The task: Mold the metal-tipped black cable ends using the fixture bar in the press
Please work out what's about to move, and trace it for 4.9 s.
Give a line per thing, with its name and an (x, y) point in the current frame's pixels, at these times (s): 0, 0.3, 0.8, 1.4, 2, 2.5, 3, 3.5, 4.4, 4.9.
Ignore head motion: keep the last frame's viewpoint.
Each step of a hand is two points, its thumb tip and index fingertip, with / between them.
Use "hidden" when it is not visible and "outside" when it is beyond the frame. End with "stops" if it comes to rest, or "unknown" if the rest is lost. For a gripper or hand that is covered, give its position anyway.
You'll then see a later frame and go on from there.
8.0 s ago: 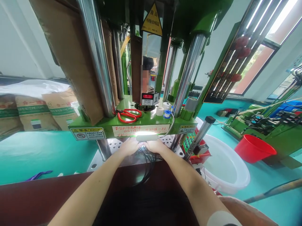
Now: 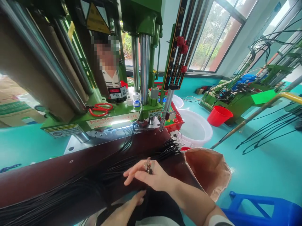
metal fixture bar: (144, 130) (144, 130) (144, 130) (142, 126) (151, 142) (153, 144) (153, 145) (148, 145) (146, 148) (147, 150)
bunch of metal-tipped black cables: hidden (144, 187) (145, 200) (128, 172) (133, 171) (147, 174) (144, 175) stops
right hand: (136, 174)/(130, 174) (140, 155)/(132, 147) (133, 190)/(122, 176) (147, 133)/(144, 129) (162, 153)/(156, 147) (161, 154)/(156, 150) (161, 154)/(156, 150) (158, 158)/(154, 151) stops

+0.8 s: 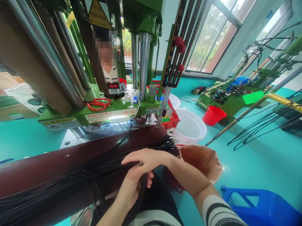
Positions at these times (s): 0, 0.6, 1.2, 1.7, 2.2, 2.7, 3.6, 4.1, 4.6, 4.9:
metal fixture bar: (144, 126) (140, 122) (148, 137) (150, 139) (150, 139) (145, 140) (143, 142) (145, 143) (141, 146) (139, 147)
bunch of metal-tipped black cables: (143, 187) (126, 163) (131, 163) (144, 166) (141, 167) (142, 167) (141, 169) (142, 168) (141, 170) (140, 171)
left hand: (148, 164)/(151, 172) (134, 150)/(131, 155) (139, 148)/(138, 154) (154, 155)/(153, 159) (148, 151)/(146, 155) (151, 152)/(146, 157) (147, 151)/(146, 157) (142, 148)/(141, 153) (142, 152)/(141, 156) (142, 153)/(140, 158)
right hand: (131, 178)/(120, 166) (145, 129)/(141, 125) (159, 147)/(153, 142) (158, 148)/(153, 144) (157, 148)/(153, 144) (155, 152)/(150, 146) (154, 153)/(150, 147) (155, 152)/(150, 148) (154, 154)/(148, 150) (152, 157)/(146, 151)

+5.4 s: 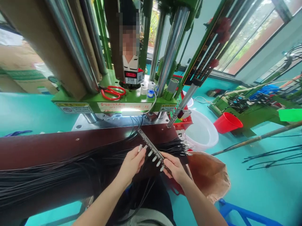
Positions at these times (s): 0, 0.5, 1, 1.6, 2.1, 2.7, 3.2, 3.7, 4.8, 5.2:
metal fixture bar: (152, 148) (150, 148) (154, 150) (150, 149) (146, 151) (157, 143) (133, 145) stops
bunch of metal-tipped black cables: (149, 176) (153, 171) (157, 173) (146, 175) (141, 176) (150, 168) (132, 165) (137, 154) stops
left hand: (145, 148)/(141, 157) (148, 150)/(142, 157) (143, 146)/(141, 151) (141, 146)/(137, 152) (138, 147)/(134, 154) (138, 151)/(141, 145) (120, 140)/(123, 138) (123, 135)/(125, 136) (123, 137)/(125, 138) (124, 138)/(126, 139)
right hand: (164, 159)/(157, 152) (162, 162)/(155, 154) (164, 162)/(157, 154) (163, 160)/(156, 153) (160, 162)/(153, 154) (173, 147)/(169, 145) (149, 136)/(146, 136) (149, 128)/(146, 129) (148, 131)/(145, 131) (145, 123)/(142, 121)

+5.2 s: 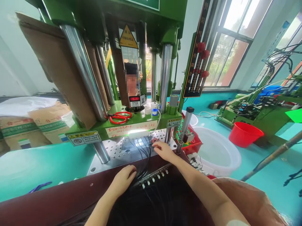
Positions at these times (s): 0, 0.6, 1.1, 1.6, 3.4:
left hand: (135, 172)/(137, 172) (134, 172)/(137, 172) (135, 172)/(137, 172) (135, 172)/(137, 171) (144, 146)/(149, 141)

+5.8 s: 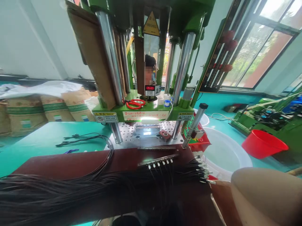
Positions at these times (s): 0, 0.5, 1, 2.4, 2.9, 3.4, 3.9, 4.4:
bunch of metal-tipped black cables: (163, 177) (163, 177) (161, 183) (150, 151) (153, 151) (152, 150) stops

